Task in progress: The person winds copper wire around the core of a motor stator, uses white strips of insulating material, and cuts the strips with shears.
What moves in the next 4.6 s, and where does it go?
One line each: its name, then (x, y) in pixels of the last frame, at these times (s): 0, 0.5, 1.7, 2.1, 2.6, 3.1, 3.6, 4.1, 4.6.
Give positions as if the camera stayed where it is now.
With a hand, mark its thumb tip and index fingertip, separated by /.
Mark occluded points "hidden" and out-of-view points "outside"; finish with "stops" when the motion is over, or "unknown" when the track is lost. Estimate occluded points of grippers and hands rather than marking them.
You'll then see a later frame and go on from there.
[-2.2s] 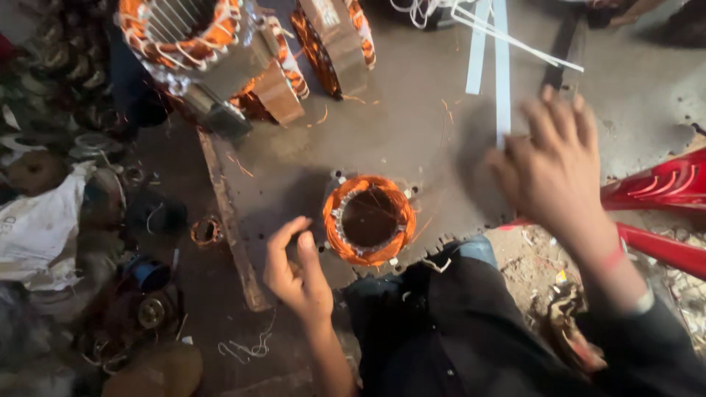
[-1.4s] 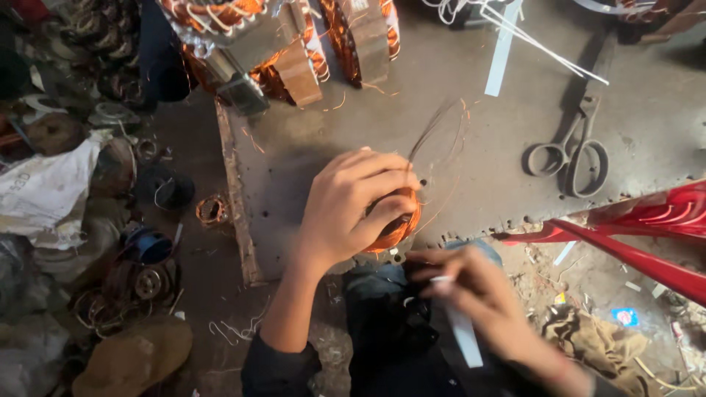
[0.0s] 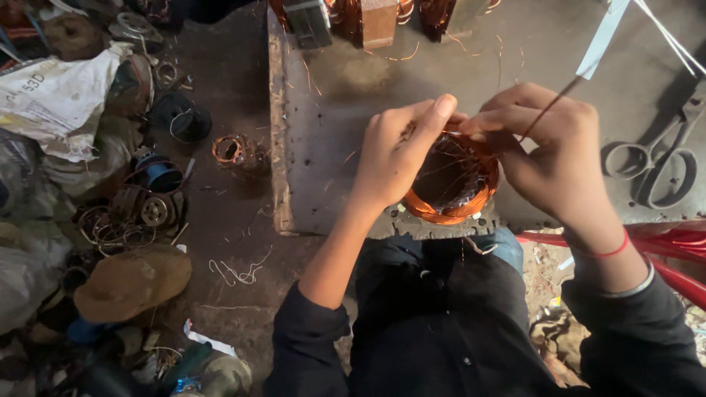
copper-wound motor stator: (450, 176) (448, 178) (449, 181) (466, 203) (443, 186) (445, 183) (447, 180) (441, 171) (430, 179)
white insulating strip: hidden (461, 133) (530, 202) (506, 212) (483, 252) (452, 267) (462, 275) (515, 270) (541, 278)
left hand: (447, 103)/(457, 122) (449, 118)/(457, 119) (462, 123)/(457, 126) (503, 161)/(509, 144) (485, 123)/(479, 124) (478, 125)/(478, 125) (481, 123)/(480, 125) (445, 119)/(439, 121) (497, 110)/(435, 135)
right hand: (493, 128)/(474, 119) (500, 136)/(481, 128) (488, 145)/(479, 143) (503, 141)/(492, 147) (493, 146)/(487, 156) (493, 185)/(485, 159) (500, 177)/(495, 152) (521, 164)/(549, 146) (482, 149)/(479, 139)

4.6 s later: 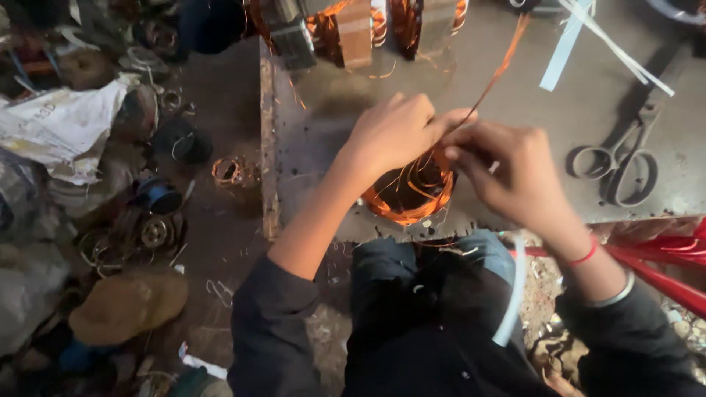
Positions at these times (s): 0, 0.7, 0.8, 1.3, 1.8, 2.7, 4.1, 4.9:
white insulating strip: (517, 270) (401, 265) (405, 275) (412, 255) (471, 220) (442, 234) (483, 163) (477, 179)
left hand: (465, 118)/(413, 144) (479, 123)/(417, 147) (482, 124)/(419, 146) (454, 96)/(407, 130) (455, 103)/(421, 121) (462, 104)/(428, 132) (449, 90)/(423, 104) (447, 92)/(422, 111)
right hand: (451, 151)/(448, 142) (456, 165)/(458, 169) (453, 172)/(456, 171) (439, 220)/(493, 158) (445, 141)/(443, 128) (451, 148)/(452, 153) (451, 135)/(450, 136) (449, 137)/(449, 140)

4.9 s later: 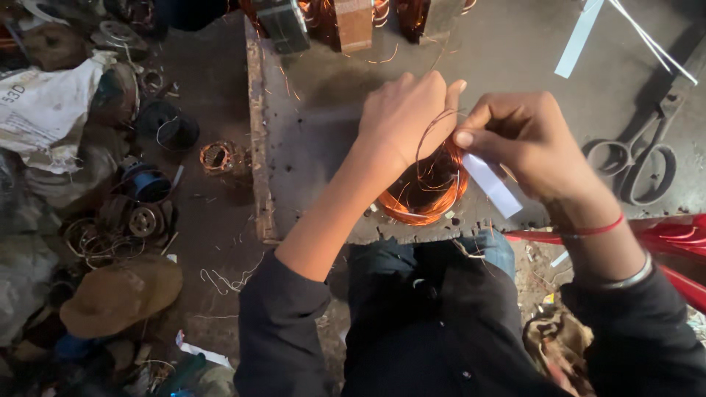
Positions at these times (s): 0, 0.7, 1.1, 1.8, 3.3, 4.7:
copper-wound motor stator: (422, 184) (427, 188) (443, 181) (422, 185) (412, 176) (427, 189)
white insulating strip: (489, 183) (480, 183) (482, 177) (446, 216) (452, 152) (452, 152)
left hand: (458, 85)/(430, 104) (438, 193)/(423, 202) (428, 181)/(431, 174) (440, 137)/(408, 82) (359, 120)/(348, 69) (417, 217)/(423, 205)
right hand: (461, 138)/(461, 141) (459, 138)/(456, 144) (465, 128)/(459, 135) (470, 158)/(468, 158) (437, 198)/(501, 116) (517, 150)/(509, 145)

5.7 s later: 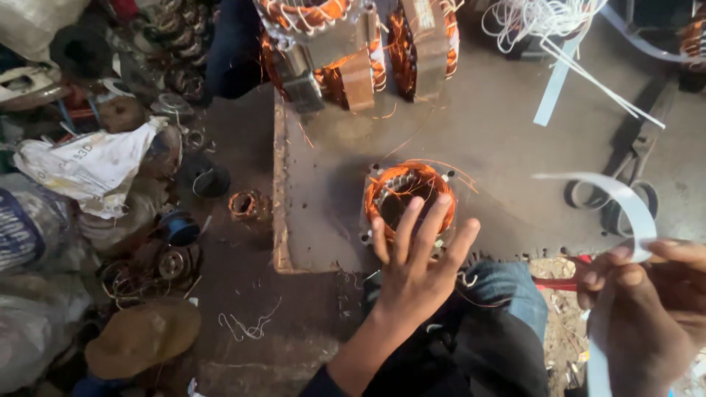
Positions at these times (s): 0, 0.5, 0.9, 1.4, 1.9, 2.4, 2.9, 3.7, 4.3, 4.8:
copper-wound motor stator: (409, 206) (372, 174) stops
white insulating strip: (638, 221) (516, 217) (502, 197) (516, 204) (507, 203) (507, 202) (516, 187) (515, 187) (516, 189) (513, 225)
large metal shears: (638, 152) (638, 152) (638, 152) (638, 152) (624, 168) (607, 240) (577, 298) (548, 328) (581, 349) (570, 303)
loop of white cord: (607, 90) (607, 90) (607, 90) (607, 90) (607, 90) (581, 137) (548, 149) stops
left hand: (470, 233)/(469, 214) (491, 304)/(480, 264) (520, 296)/(525, 283) (503, 301)/(513, 290) (489, 297)/(503, 287) (490, 309)/(522, 317) (506, 304)/(501, 296) (511, 283)/(512, 280) (519, 277)/(518, 277) (492, 351)/(495, 323)
right hand: (632, 277)/(652, 259) (523, 235)/(525, 218) (512, 210)/(509, 196) (523, 204)/(522, 188) (592, 191)/(623, 178) (619, 293)/(620, 276) (605, 384)/(540, 339) outside/(539, 337) outside/(595, 357) (554, 369)/(586, 311)

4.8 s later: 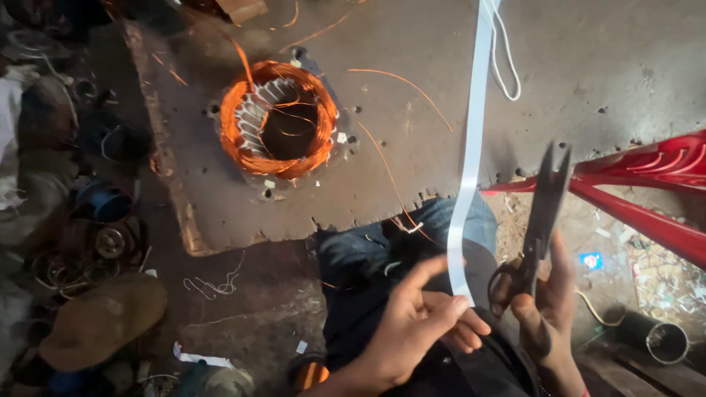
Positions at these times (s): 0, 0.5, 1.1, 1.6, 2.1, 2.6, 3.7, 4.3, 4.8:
white insulating strip: (472, 154) (449, 80) (460, 86) (485, 113) (494, 100) (497, 108) (480, 130) (489, 130) (476, 143)
large metal shears: (537, 243) (521, 228) (526, 255) (553, 260) (534, 277) (572, 297) (516, 295) (520, 298) (510, 300)
left hand: (457, 303)/(461, 267) (515, 32)/outside (488, 216)/(499, 223) (513, 255)/(518, 265) (502, 221)/(505, 218) (514, 219)/(514, 220) (500, 220)/(501, 223) (505, 221)/(507, 217) (498, 245)/(498, 249)
right hand: (522, 306)/(555, 234) (490, 275)/(539, 209) (507, 308)/(545, 231) (528, 316)/(573, 247) (531, 342)/(551, 264) (547, 369)/(581, 299) (498, 359)/(533, 293) (496, 355)/(536, 293) (492, 358)/(529, 292)

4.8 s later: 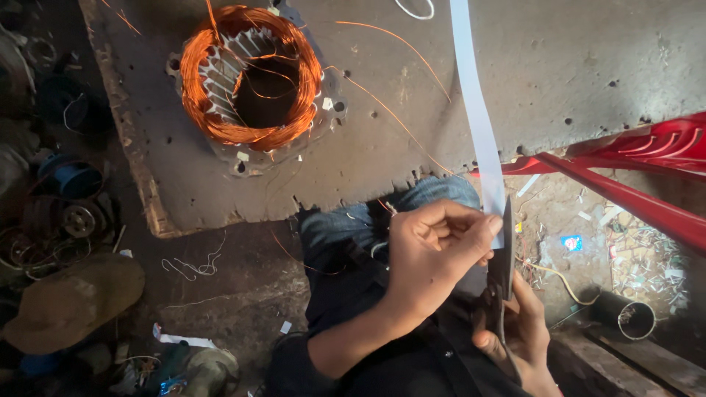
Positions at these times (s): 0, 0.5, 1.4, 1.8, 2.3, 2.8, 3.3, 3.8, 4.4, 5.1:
white insulating strip: (474, 110) (456, 121) (467, 115) (462, 123) (467, 125) (473, 133) (469, 133) (482, 139) (477, 184) (465, 180)
large metal shears: (501, 281) (496, 278) (498, 278) (497, 282) (493, 286) (499, 287) (495, 288) (496, 288) (502, 274) (539, 262)
left hand: (494, 223)/(493, 228) (487, 213)/(488, 211) (486, 222)/(485, 225) (479, 215)/(481, 213) (484, 218)/(485, 219) (483, 231)/(486, 233) (481, 219)/(483, 219) (488, 233)/(488, 235) (479, 240)/(479, 237) (470, 237)/(473, 231)
right hand: (479, 340)/(519, 273) (476, 341)/(512, 269) (480, 339)/(515, 266) (473, 339)/(514, 276) (470, 332)/(509, 265) (468, 339)/(507, 270) (460, 333)/(502, 273) (462, 324)/(506, 265) (460, 323)/(511, 269) (482, 315)/(561, 263)

